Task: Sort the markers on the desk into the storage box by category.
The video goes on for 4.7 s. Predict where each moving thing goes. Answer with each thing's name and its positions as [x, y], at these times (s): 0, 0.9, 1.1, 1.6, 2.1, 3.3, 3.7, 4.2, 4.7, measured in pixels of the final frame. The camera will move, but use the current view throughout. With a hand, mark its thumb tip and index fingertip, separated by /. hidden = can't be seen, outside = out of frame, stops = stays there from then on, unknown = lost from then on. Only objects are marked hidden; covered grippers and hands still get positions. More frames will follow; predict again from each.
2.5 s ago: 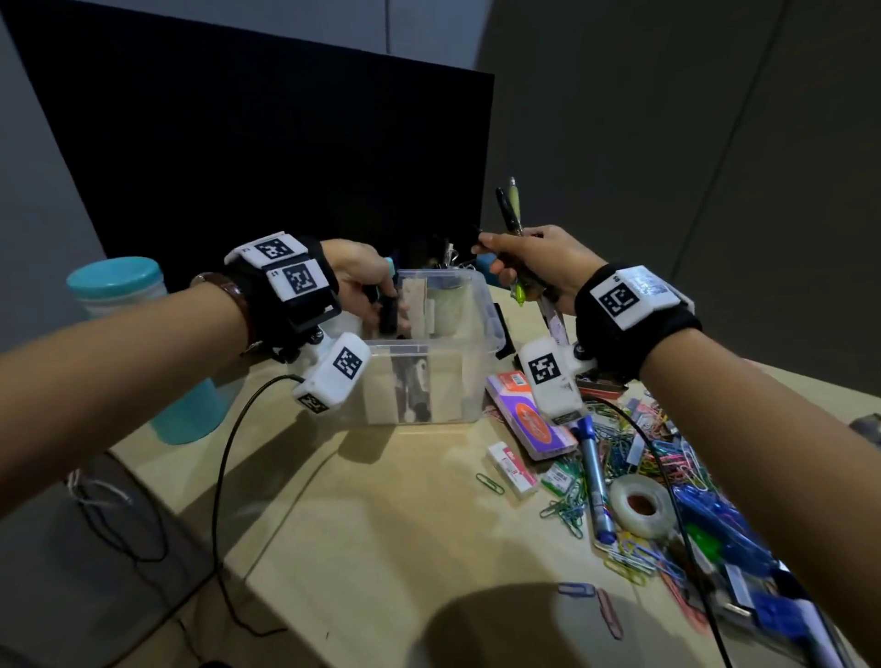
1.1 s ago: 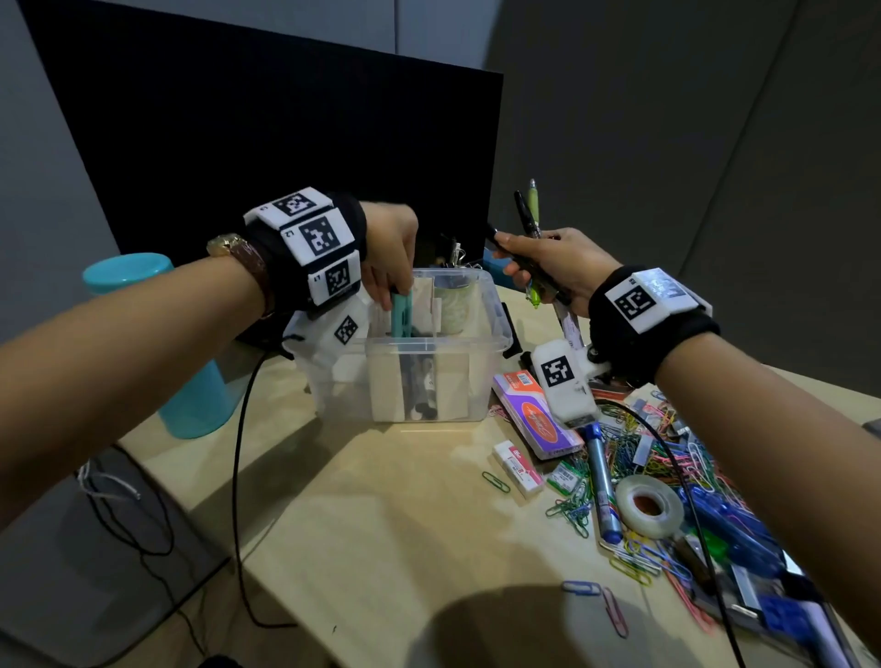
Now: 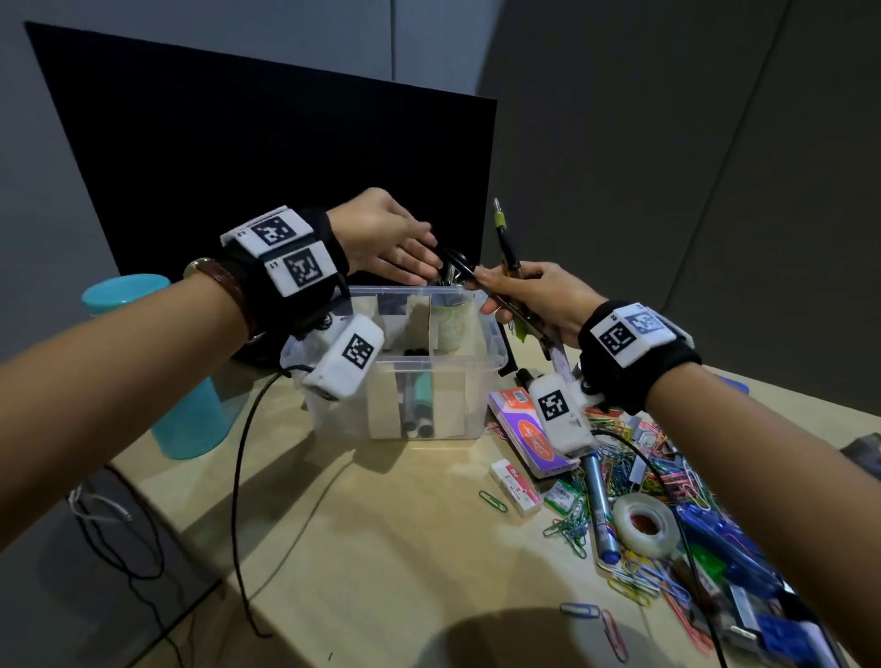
black pen: [498, 295] [385, 331] [399, 353] hidden hidden hidden hidden hidden hidden
yellow-green pen: [511, 269] [524, 235] [490, 281] [455, 284] [393, 274] [401, 348] stops
slim black pen: [512, 262] [526, 232] [499, 260] [461, 271] [505, 263] [444, 270] [393, 316] [391, 346] [391, 346]
pale pink pen: [557, 358] [521, 332] [521, 322] [523, 342] [540, 329] [451, 316] [466, 306] [478, 296] [454, 291]
left hand: [427, 229]/[433, 249] [392, 306]/[391, 302] [425, 247]/[414, 261] [444, 219]/[444, 228] [408, 239]/[399, 228] [454, 272]/[451, 283] [409, 306]/[395, 313] [425, 276]/[429, 293] [446, 290]/[450, 308]
right hand: [478, 271]/[470, 284] [505, 224]/[486, 249] [470, 245]/[461, 271] [430, 274]/[422, 297] [488, 255]/[490, 279] [449, 236]/[422, 246] [492, 227]/[471, 232] [502, 226]/[495, 227] [448, 224]/[447, 229]

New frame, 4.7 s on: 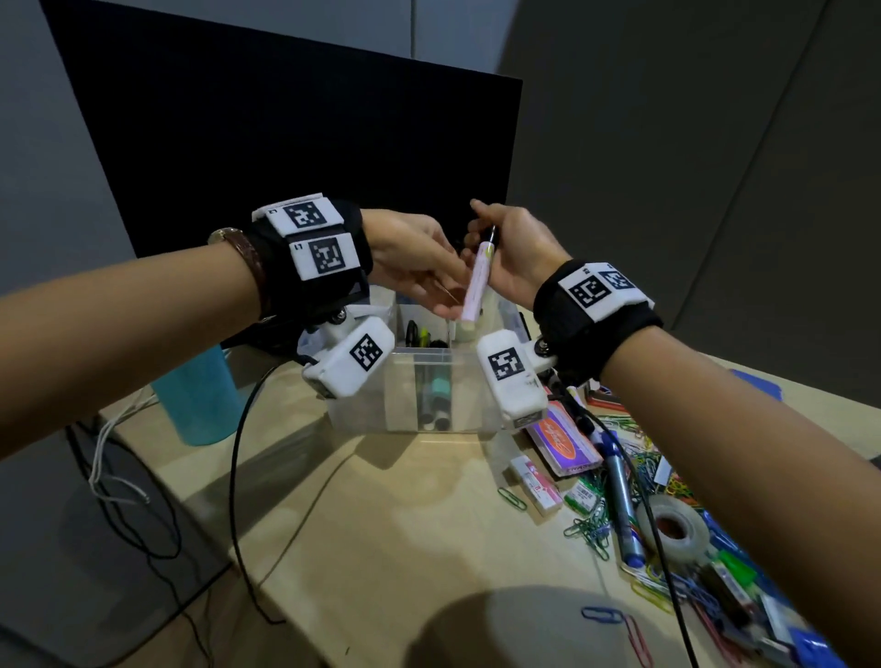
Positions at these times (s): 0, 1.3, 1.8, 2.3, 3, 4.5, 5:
purple and orange stamp pad: [559, 438] [559, 438] [577, 444] [613, 435] [817, 441] [509, 330] [485, 340]
left hand: [470, 281]/[474, 299] [430, 366]/[445, 363] [455, 318]/[450, 341] [576, 287]/[567, 285] [692, 409]/[676, 391] [452, 323]/[453, 319] [441, 329]/[454, 312]
right hand: [473, 211]/[473, 216] [495, 297]/[503, 276] [540, 437]/[577, 426] [570, 422]/[613, 423] [808, 396]/[771, 409] [496, 317]/[497, 299] [483, 346]/[489, 326]

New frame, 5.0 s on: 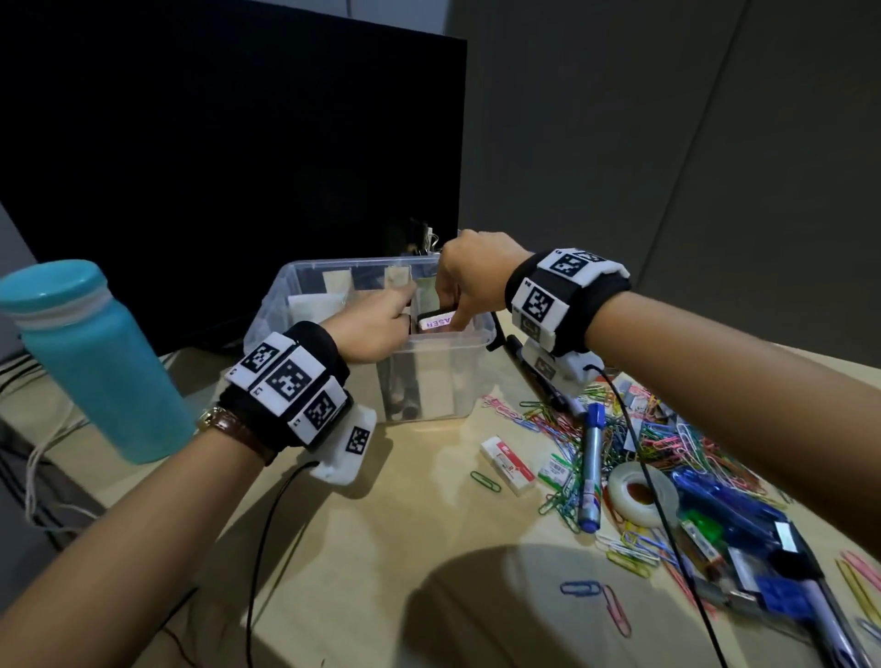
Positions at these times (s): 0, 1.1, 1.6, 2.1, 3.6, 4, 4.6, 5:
left hand: [399, 314]/[412, 295] [398, 318]/[408, 279] [402, 312]/[411, 273] [430, 276]/[427, 249] [857, 444]/[844, 394] outside outside outside
right hand: [444, 328]/[449, 306] [452, 325]/[447, 337] [438, 319]/[437, 317] [565, 245]/[554, 250] outside unknown

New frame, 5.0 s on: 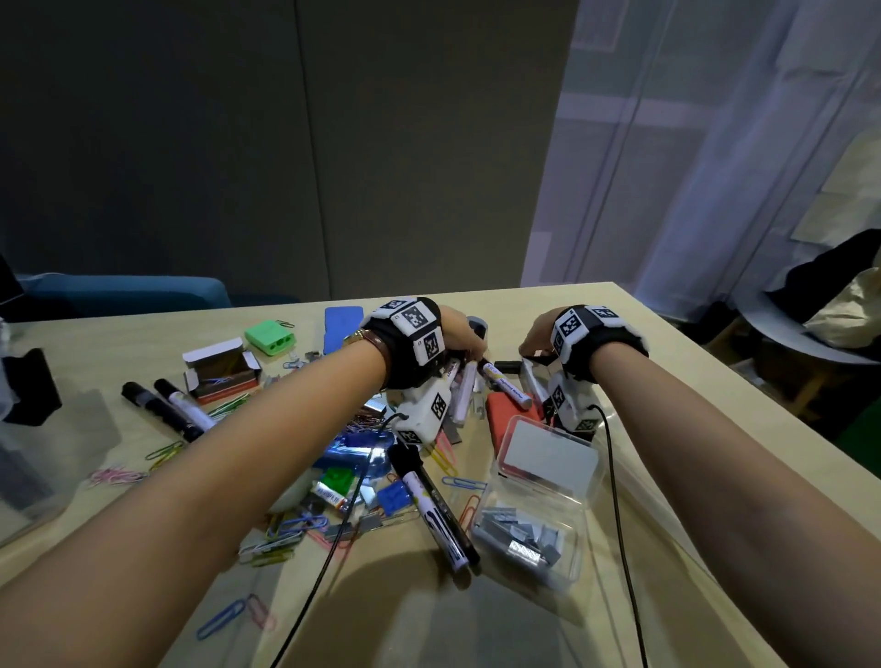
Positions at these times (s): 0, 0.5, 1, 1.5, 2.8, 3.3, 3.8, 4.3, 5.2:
pair of white markers with black caps: [464, 386] [424, 322] [379, 296] [320, 327] outside outside outside outside outside
pair of white markers with black caps: [518, 381] [502, 383] [510, 384] [475, 351] [157, 229] [74, 267] [66, 265] [58, 286] outside
left hand: [479, 353]/[464, 357] [438, 305]/[438, 295] [394, 262]/[401, 252] [350, 279]/[347, 250] outside outside outside outside outside
right hand: [526, 365]/[535, 357] [505, 363]/[505, 352] [498, 377]/[508, 351] [442, 340]/[470, 332] [142, 194]/[126, 202] [32, 239]/[19, 257] [8, 232]/[1, 258] [8, 278]/[5, 285] outside

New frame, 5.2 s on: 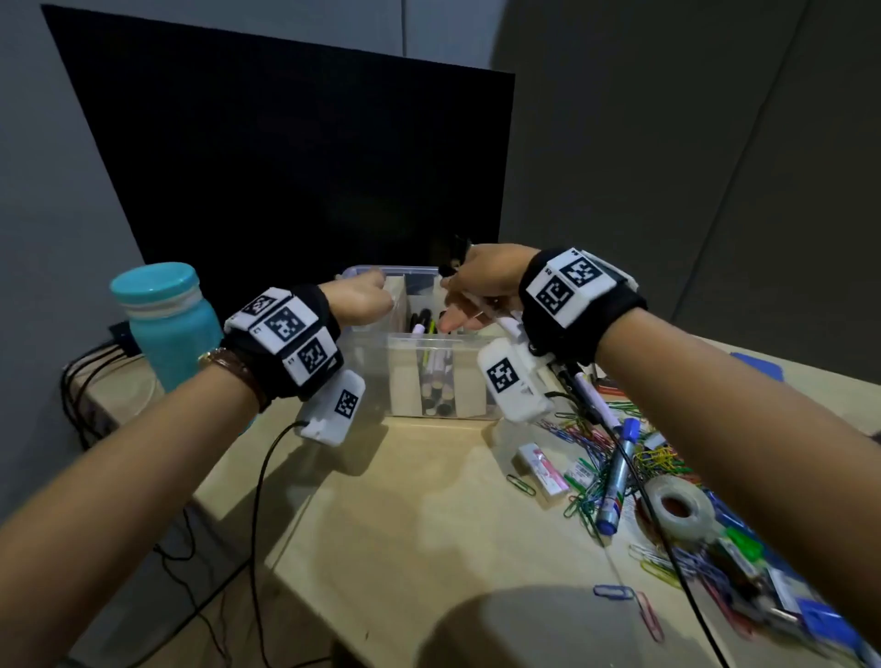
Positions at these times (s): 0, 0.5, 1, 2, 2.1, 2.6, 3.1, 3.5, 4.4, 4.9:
pair of white markers with black caps: [482, 300] [467, 284] [441, 360] stops
bunch of black and white markers: [589, 397] [589, 397] [589, 397] [589, 397] [589, 397] [603, 410] hidden hidden [629, 345] [669, 343]
blue-capped marker: [618, 477] [618, 477] [618, 477] [618, 477] [618, 477] [618, 477] [663, 450] [801, 343] [841, 540] [833, 503]
thin black marker: outside outside outside outside outside outside outside outside outside [870, 639]
left hand: [388, 301]/[381, 287] [394, 302]/[371, 277] [384, 299]/[363, 273] [393, 299]/[379, 279] [401, 289]/[387, 265] [612, 357]/[621, 366] [601, 408]/[576, 371] [587, 407]/[557, 376] [608, 365]/[587, 359] [664, 363]/[642, 362]
right hand: [442, 284]/[448, 299] [467, 255]/[460, 240] [437, 288]/[422, 299] [494, 298]/[471, 300] [547, 279]/[525, 283] [639, 429]/[616, 438] [645, 414]/[663, 412] [782, 332]/[780, 291] [821, 607]/[879, 595] [837, 551]/outside

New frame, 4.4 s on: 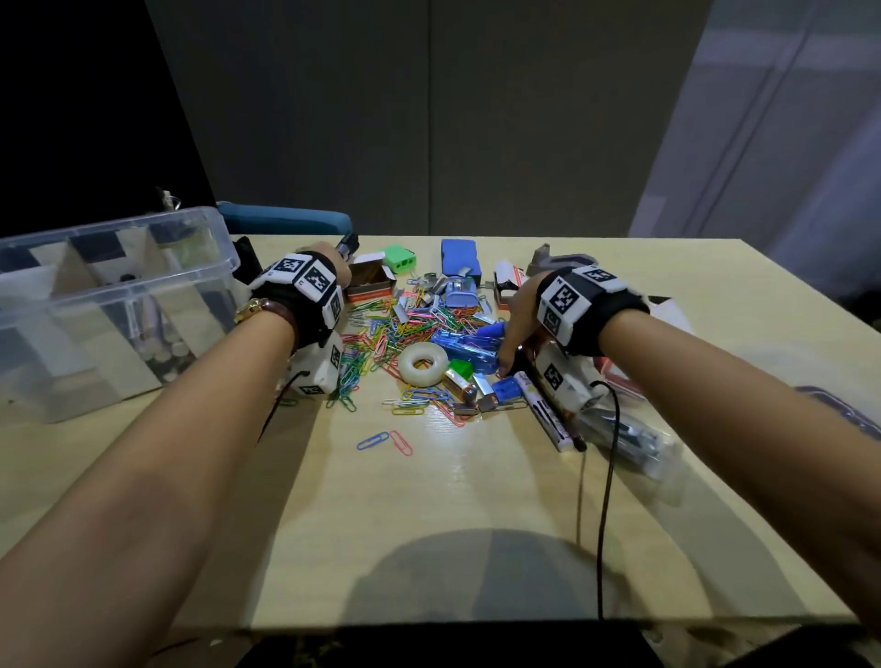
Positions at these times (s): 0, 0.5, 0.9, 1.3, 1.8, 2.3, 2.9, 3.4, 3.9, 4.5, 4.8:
bunch of black and white markers: [346, 248] [365, 233] [369, 229] [376, 205] [309, 160] [10, 154] [42, 203] [89, 228] [106, 284] [130, 324] [133, 324]
blue-capped marker: [496, 331] [496, 313] [492, 325] [516, 164] [462, 158] [263, 156] [222, 213] stops
white marker with black cap: [541, 406] [541, 406] [547, 397] [456, 220] [341, 155] [66, 194] [58, 257] [83, 272] hidden hidden hidden
thin black marker: [557, 409] [537, 388] [532, 396] [509, 240] [437, 203] [269, 196] [268, 259] [267, 250] [269, 252] stops
left hand: [338, 273]/[323, 275] [375, 254]/[362, 260] [385, 244]/[375, 256] [430, 226]/[420, 243] [365, 167]/[365, 175] [101, 183]/[115, 188] [84, 247]/[107, 261] [116, 277]/[107, 279] [100, 273]/[107, 269] [123, 292]/[137, 292] [109, 307]/[133, 316]
right hand: [493, 377]/[526, 356] [506, 343]/[531, 328] [509, 369]/[527, 348] [473, 189]/[474, 190] [422, 152]/[423, 167] [235, 149]/[239, 169] [187, 214]/[202, 226] stops

